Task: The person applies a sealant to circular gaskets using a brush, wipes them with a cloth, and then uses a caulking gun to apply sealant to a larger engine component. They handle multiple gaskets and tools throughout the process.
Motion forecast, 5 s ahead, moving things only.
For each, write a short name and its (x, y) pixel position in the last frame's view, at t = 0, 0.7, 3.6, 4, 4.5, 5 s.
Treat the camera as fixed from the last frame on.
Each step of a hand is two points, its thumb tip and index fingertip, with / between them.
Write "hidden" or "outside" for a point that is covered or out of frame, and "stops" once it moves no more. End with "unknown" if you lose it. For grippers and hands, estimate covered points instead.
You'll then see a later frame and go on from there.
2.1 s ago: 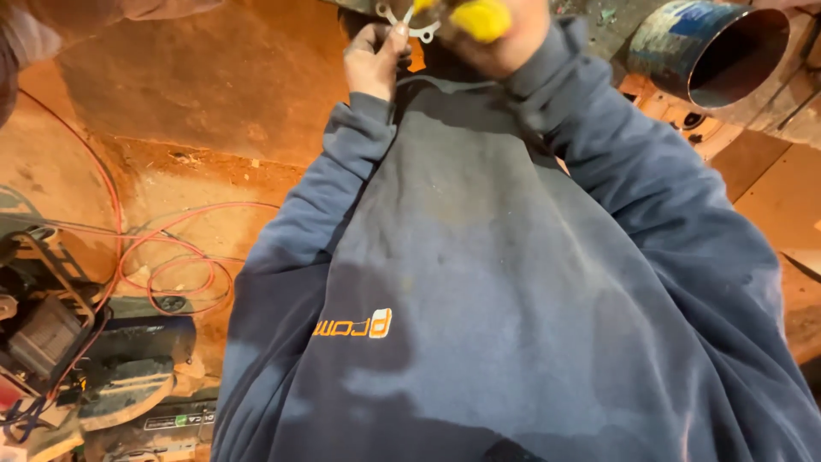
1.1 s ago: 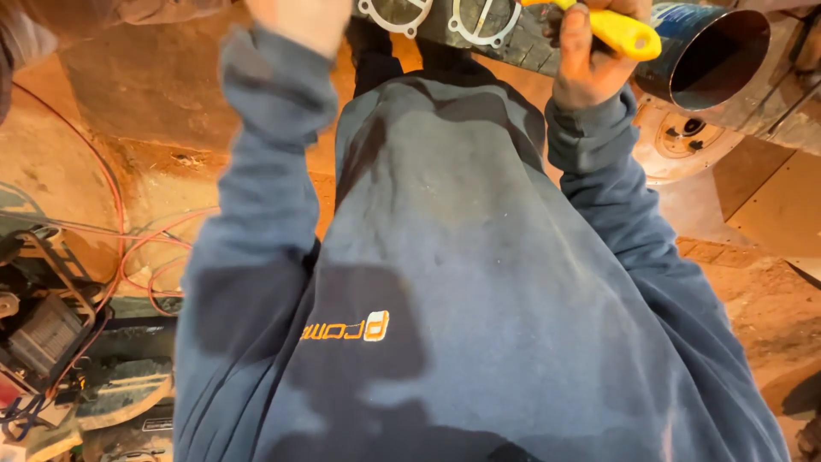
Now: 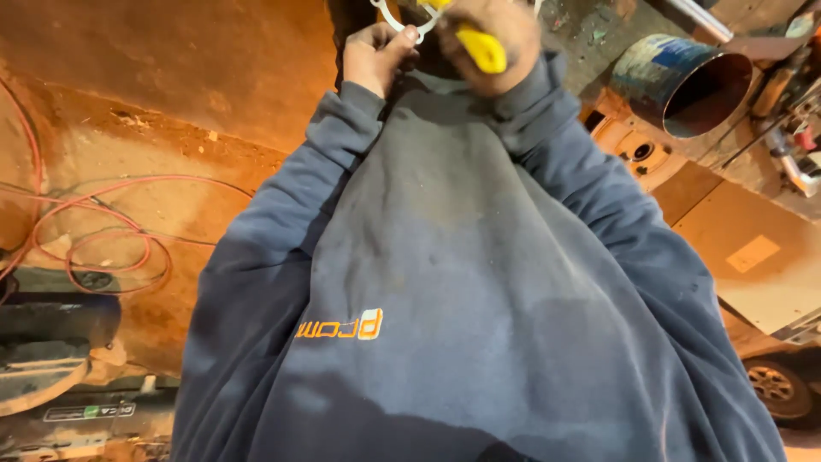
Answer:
large round gasket with crossbar: (410, 10) (410, 1) (424, 6) (417, 1) outside outside
yellow-handled brush: (470, 36) hidden hidden (476, 23) (523, 23) (557, 44)
left hand: (412, 25)/(410, 45) (413, 26)/(414, 39) (416, 27)/(413, 38) (413, 25)/(414, 31) (402, 23)/(403, 29) (384, 18)/(384, 19)

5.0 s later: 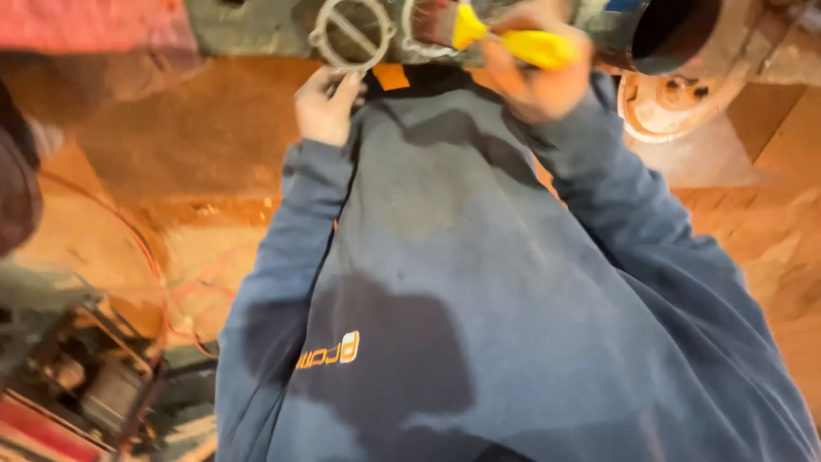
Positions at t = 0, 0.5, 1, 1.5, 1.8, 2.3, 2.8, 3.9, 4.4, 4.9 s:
large round gasket with crossbar: (353, 32) (356, 8) (415, 16) (507, 10) (526, 16) (521, 49) (539, 74) hidden (518, 67) (528, 33)
yellow-handled brush: (498, 37) (734, 25) (754, 10) hidden hidden hidden hidden hidden hidden hidden
dark cloth: hidden hidden hidden (603, 42) (577, 64) (518, 53) (519, 89) (542, 71) (549, 66) (526, 54)
left hand: (353, 73)/(355, 74) (353, 60)/(351, 64) (404, 67)/(402, 70) (476, 66)/(469, 66) (492, 67)/(480, 70) (482, 83)/(472, 71) (526, 84)/(521, 81) (541, 74)/(541, 74) (452, 31)/outside (493, 77)/(496, 52)
right hand: (498, 40)/(511, 26) outside (780, 4)/(761, 8) (674, 19)/(637, 24) (653, 47)/(607, 7) (559, 61)/(548, 47) (541, 85)/(541, 67) (557, 73)/(559, 61) (576, 57)/(569, 51) (586, 37)/(578, 26)

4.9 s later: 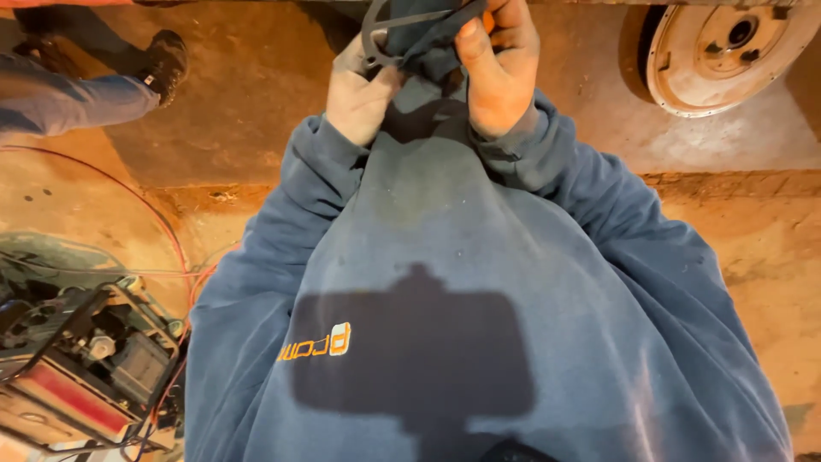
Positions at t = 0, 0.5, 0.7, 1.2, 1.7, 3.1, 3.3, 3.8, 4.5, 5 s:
large round gasket with crossbar: (408, 23) (421, 11) (413, 8) (415, 7) (422, 18) (411, 34) (417, 38) (422, 18) outside outside
dark cloth: (426, 45) (439, 42) (430, 28) (428, 28) (435, 35) (433, 45) (437, 48) (442, 48) (458, 28) (442, 31)
left hand: (407, 69)/(409, 43) (415, 74)/(419, 66) (391, 51)/(395, 38) (386, 45)/(382, 54) (357, 43)/outside (396, 32)/(383, 30) (392, 28)/(383, 27) (384, 12)/(376, 12) (371, 3)/outside (381, 13)/(379, 9)
right hand: (465, 28)/(464, 15) (489, 15)/outside (490, 14)/outside (485, 18)/(488, 1) (479, 25)/(481, 13) (441, 22)/(441, 11) (452, 27)/(444, 19) (468, 18)/(450, 5) outside outside/(465, 8)

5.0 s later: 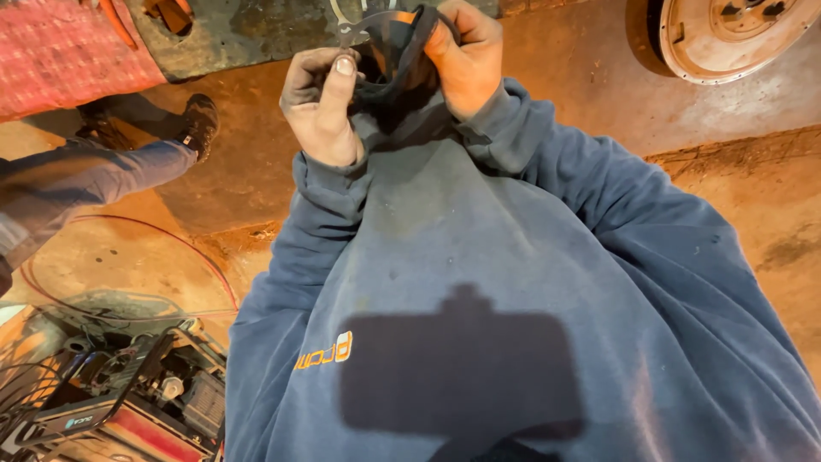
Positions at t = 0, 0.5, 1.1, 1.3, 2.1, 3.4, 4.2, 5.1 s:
large round gasket with crossbar: (381, 45) (383, 41) (367, 35) (367, 32) (375, 35) (387, 29) (400, 73) (400, 93)
dark cloth: (408, 67) (408, 61) (405, 63) (402, 59) (427, 57) (405, 64) (425, 80) (410, 94)
left hand: (342, 63)/(342, 59) (341, 62)/(342, 59) (324, 62)/(325, 52) (330, 64)/(328, 54) (340, 66)/(341, 59) (362, 53)/(360, 45) (358, 75)/(361, 74) (365, 87)/(360, 83)
right hand: (427, 35)/(427, 43) (424, 51)/(416, 39) (439, 56)/(415, 26) (433, 55)/(409, 18) (465, 30)/(448, 41) (421, 44)/(417, 43) (457, 59)/(387, 39) (413, 80)/(411, 60)

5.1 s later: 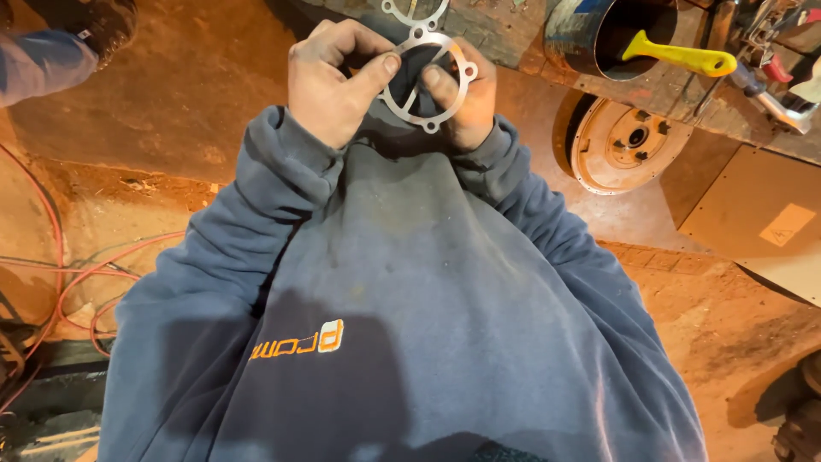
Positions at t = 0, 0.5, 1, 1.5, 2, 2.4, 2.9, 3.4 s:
large round gasket with crossbar: (426, 80) (419, 104) (414, 99) (408, 109) (401, 109) (398, 46) (403, 7) (396, 6)
dark cloth: (421, 83) (410, 112) (471, 47) (457, 60) (421, 89) (531, 63) (411, 54) (411, 49)
left hand: (394, 60)/(386, 54) (395, 82)/(394, 71) (389, 77)/(385, 67) (393, 86)/(387, 76) (392, 89)/(387, 80) (363, 31)/(361, 31) (356, 18)/(356, 5) (370, 35)/(362, 23)
right hand: (434, 71)/(429, 51) (405, 116)/(401, 110) (508, 56)/(484, 66) (472, 81)/(465, 93) (419, 110)/(431, 96) (556, 90)/(541, 81) (424, 98)/(414, 52) (412, 42)/outside

